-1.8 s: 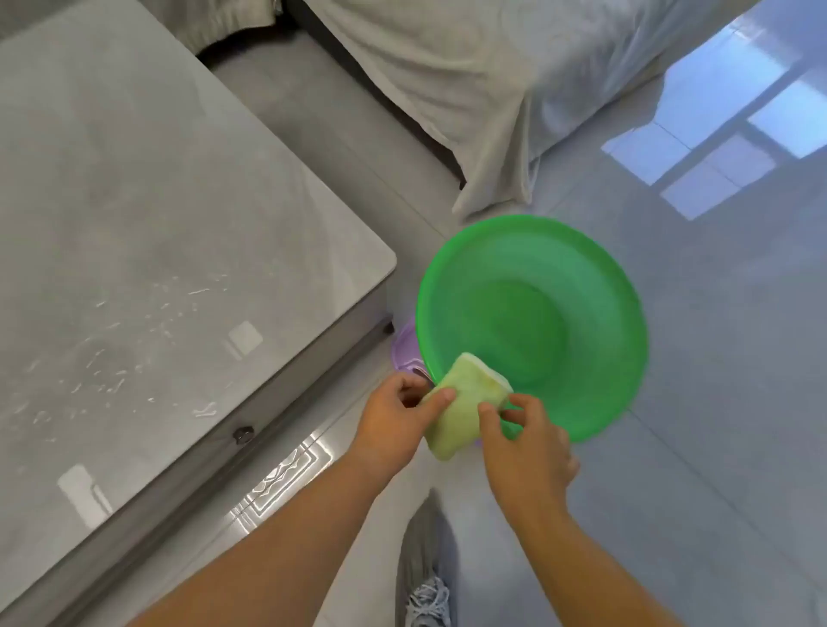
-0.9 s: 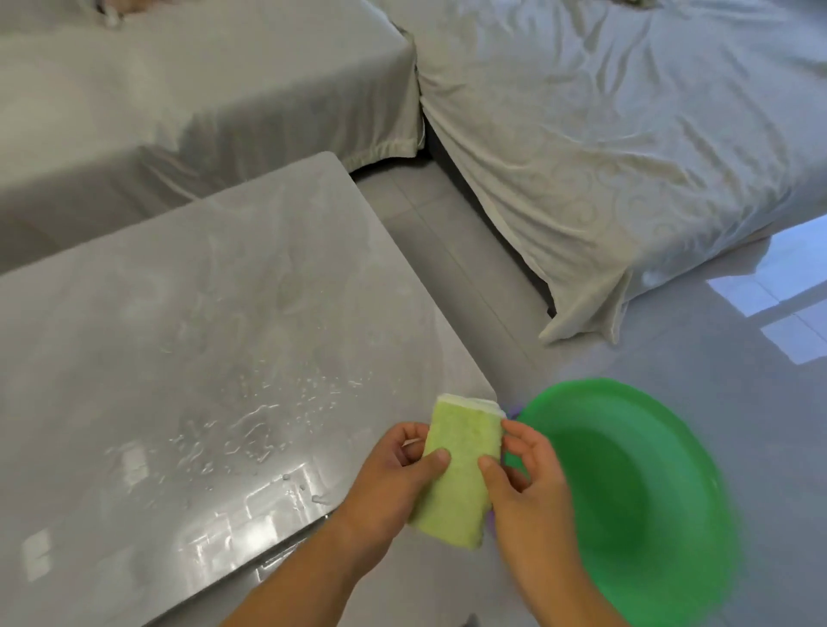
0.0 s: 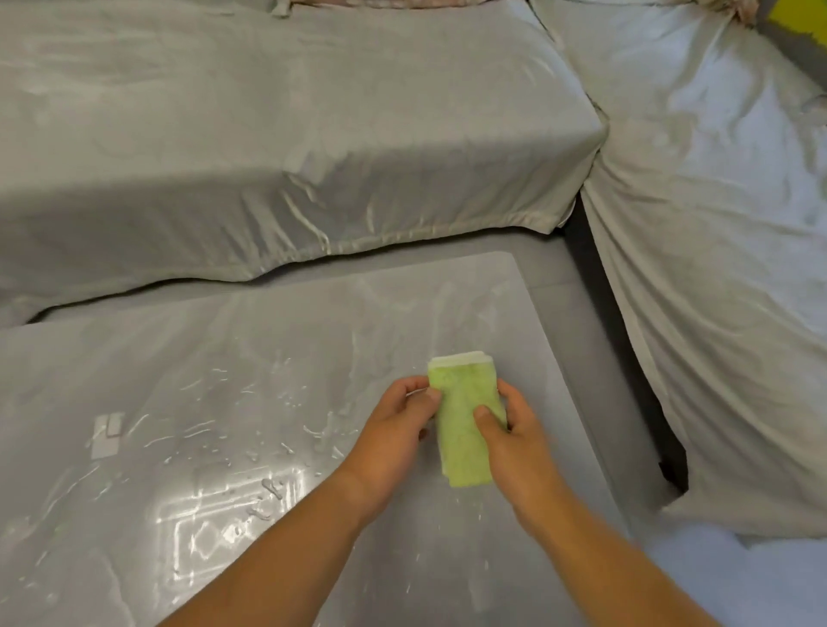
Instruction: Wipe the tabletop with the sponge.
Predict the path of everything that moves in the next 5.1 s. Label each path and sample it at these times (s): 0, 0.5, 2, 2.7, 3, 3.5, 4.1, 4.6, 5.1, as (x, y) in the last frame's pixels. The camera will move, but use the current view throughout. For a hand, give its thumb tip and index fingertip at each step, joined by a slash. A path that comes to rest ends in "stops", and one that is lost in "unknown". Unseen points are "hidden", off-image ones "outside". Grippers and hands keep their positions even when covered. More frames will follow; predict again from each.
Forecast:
folded green sponge cloth: (468, 418) (486, 308) (473, 298) (470, 386) (427, 349) (448, 401) (517, 330) (513, 338) (413, 401)
left hand: (436, 391)/(444, 385) (389, 347)/(371, 319) (402, 355)/(367, 318) (391, 391)/(365, 357) (385, 400)/(364, 363) (394, 405)/(364, 363) (399, 407)/(364, 364) (385, 419)/(361, 384) (360, 427)/(344, 382)
right hand: (479, 409)/(475, 382) (477, 311)/(486, 277) (468, 313)/(459, 283) (463, 410)/(452, 372) (419, 365)/(414, 331) (449, 427)/(426, 393) (502, 336)/(506, 304) (493, 345)/(502, 312) (410, 428)/(392, 392)

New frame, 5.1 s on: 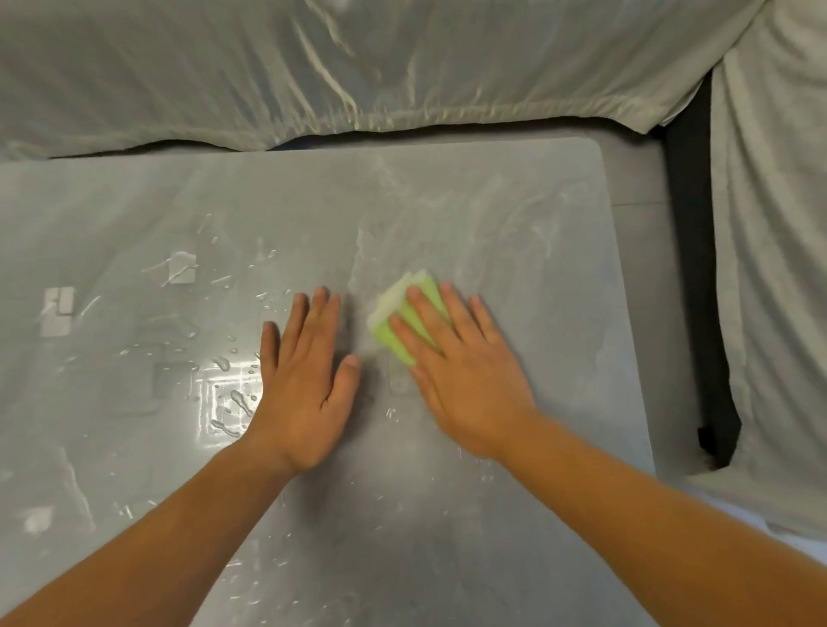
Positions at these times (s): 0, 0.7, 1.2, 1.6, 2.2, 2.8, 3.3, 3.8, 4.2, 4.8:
folded green sponge cloth: (426, 328) (536, 342) (585, 374) (612, 369) (423, 427) (451, 481) (528, 478) (621, 480) (634, 554) (415, 552)
left hand: (350, 353)/(338, 293) (386, 396)/(377, 337) (410, 442)/(390, 370) (409, 440)/(390, 370) (353, 492)/(334, 421) (364, 517)/(334, 430) (397, 574)/(381, 493) (421, 569)/(389, 489) (414, 572)/(387, 491) (322, 614)/(322, 527)
right hand: (418, 361)/(401, 314) (514, 353)/(525, 303) (564, 382)/(586, 332) (581, 372)/(615, 330) (413, 460)/(399, 405) (452, 514)/(422, 464) (505, 501)/(507, 442) (599, 489)/(619, 434) (609, 570)/(625, 507) (401, 587)/(399, 521)

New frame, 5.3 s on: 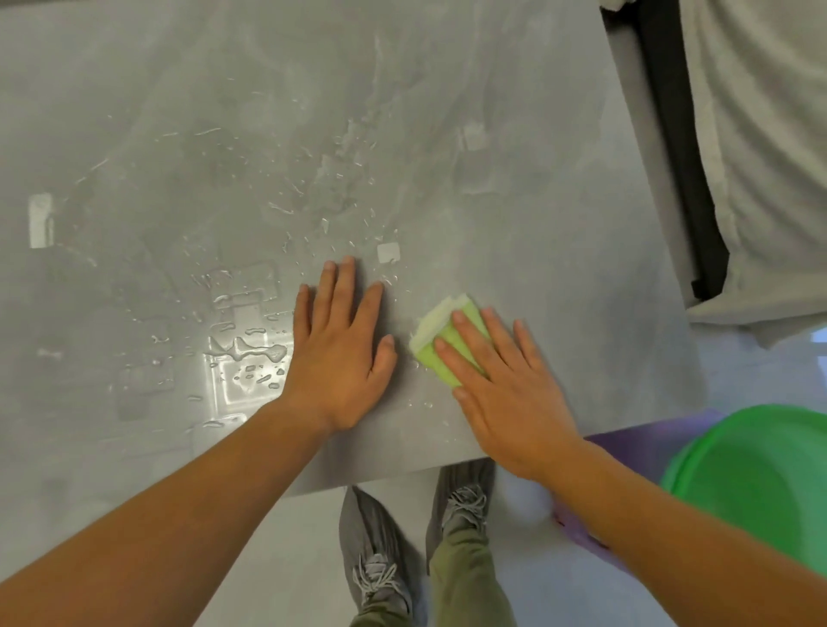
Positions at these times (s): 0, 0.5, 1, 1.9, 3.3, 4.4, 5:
folded green sponge cloth: (467, 354) (493, 383) (654, 350) (468, 339) (416, 222) (361, 164) (372, 22)
left hand: (389, 331)/(376, 278) (415, 364)/(415, 312) (483, 383)/(455, 329) (322, 349)/(304, 302) (280, 265)/(276, 222) (284, 121)/(270, 99) (261, 81)/(243, 49)
right hand: (462, 384)/(445, 335) (486, 413)/(475, 362) (633, 364)/(640, 315) (461, 366)/(452, 316) (393, 233)/(405, 187) (357, 190)/(341, 155) (356, 36)/(357, 2)

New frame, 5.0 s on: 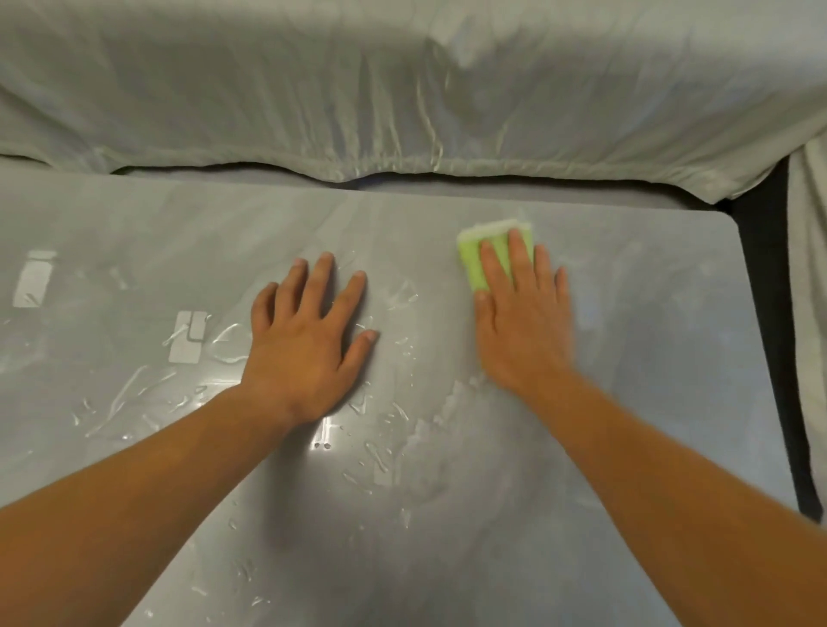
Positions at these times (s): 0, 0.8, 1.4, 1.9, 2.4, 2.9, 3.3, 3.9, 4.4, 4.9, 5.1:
folded green sponge cloth: (504, 277) (428, 236) (383, 320) (394, 402) (436, 411) (432, 460) (398, 512) (415, 579) outside outside outside
left hand: (369, 329)/(355, 275) (359, 323)/(337, 274) (318, 334)/(313, 288) (311, 418)/(316, 365) (318, 450)/(314, 377) (269, 566)/(272, 481) (261, 586)/(266, 487) outside/(234, 558) outside outside outside
right hand: (484, 293)/(489, 245) (415, 258)/(414, 212) (374, 350)/(368, 298) (387, 441)/(369, 386) (422, 442)/(415, 384) (416, 490)/(412, 425) (390, 550)/(376, 485) (399, 614)/(404, 536) outside outside outside

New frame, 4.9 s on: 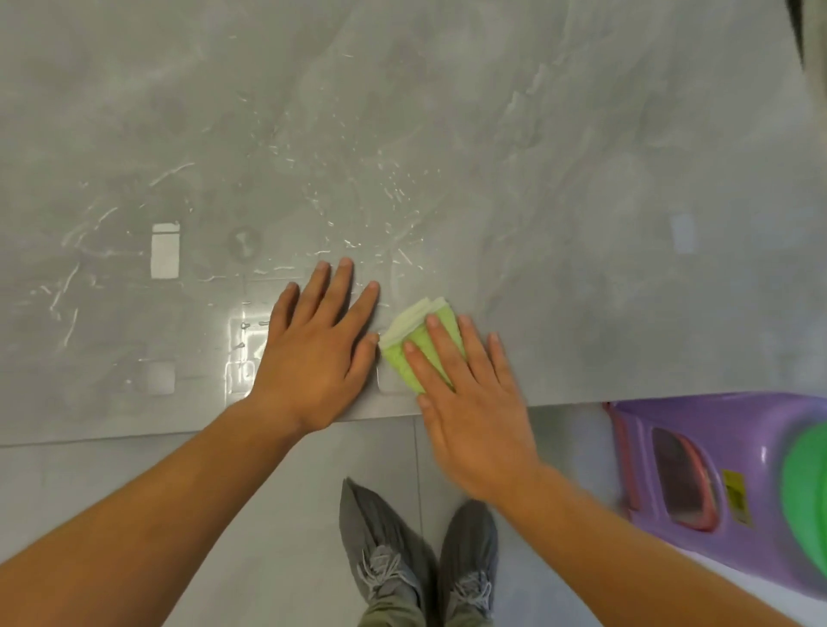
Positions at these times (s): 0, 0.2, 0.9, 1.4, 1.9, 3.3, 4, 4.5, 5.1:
folded green sponge cloth: (435, 358) (491, 289) (434, 286) (438, 217) (450, 103) outside (389, 6) (422, 33) (379, 147)
left hand: (373, 331)/(371, 282) (363, 328)/(369, 282) (363, 268)/(343, 211) (343, 231)/(347, 224) (348, 73)/(333, 31) (329, 12)/outside (318, 78)/(304, 43) (303, 77)/(296, 38) (307, 180)/(286, 127)
right hand: (426, 394)/(415, 342) (472, 314)/(473, 263) (426, 318)/(414, 269) (434, 241)/(420, 200) (442, 127)/(429, 91) outside (381, 31)/outside (404, 47)/(412, 12) (368, 172)/(365, 129)

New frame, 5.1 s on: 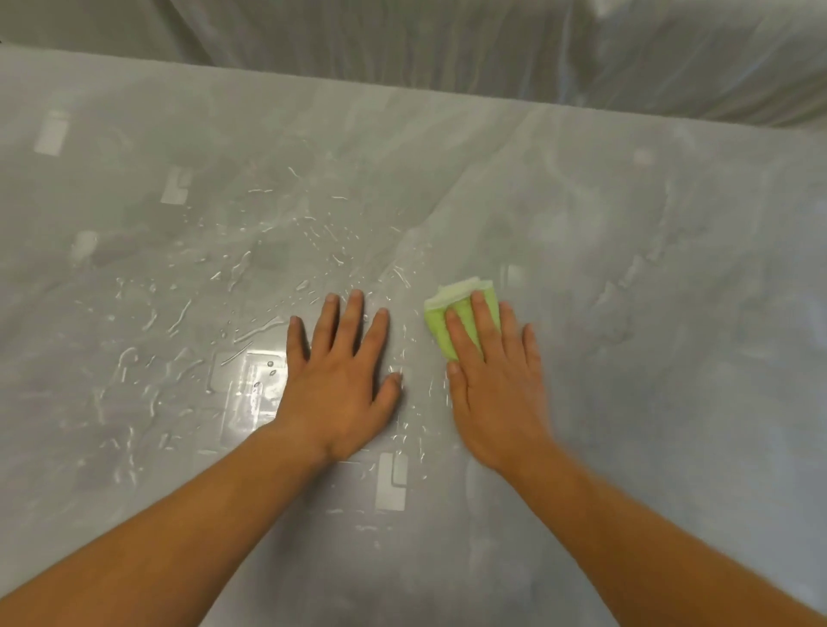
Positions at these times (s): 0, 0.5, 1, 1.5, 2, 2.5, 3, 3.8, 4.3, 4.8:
folded green sponge cloth: (470, 335) (450, 441) (412, 553) (401, 548) (415, 450) (413, 403) (423, 414) (401, 362) (405, 274) (406, 248)
left hand: (396, 367)/(381, 304) (379, 389)/(366, 321) (330, 513)/(332, 440) (307, 532)/(314, 460) (291, 491)/(303, 447) (304, 424)/(310, 400) (408, 355)/(389, 325) (313, 321)/(316, 285) (291, 287)/(296, 277) (309, 207)/(303, 169)
right hand: (456, 362)/(457, 311) (440, 473)/(432, 415) (404, 598)/(388, 533) (385, 583)/(385, 514) (396, 479)/(402, 419) (391, 428)/(391, 370) (428, 408)/(456, 380) (387, 381)/(386, 336) (381, 295)/(390, 249) (388, 270)/(385, 226)

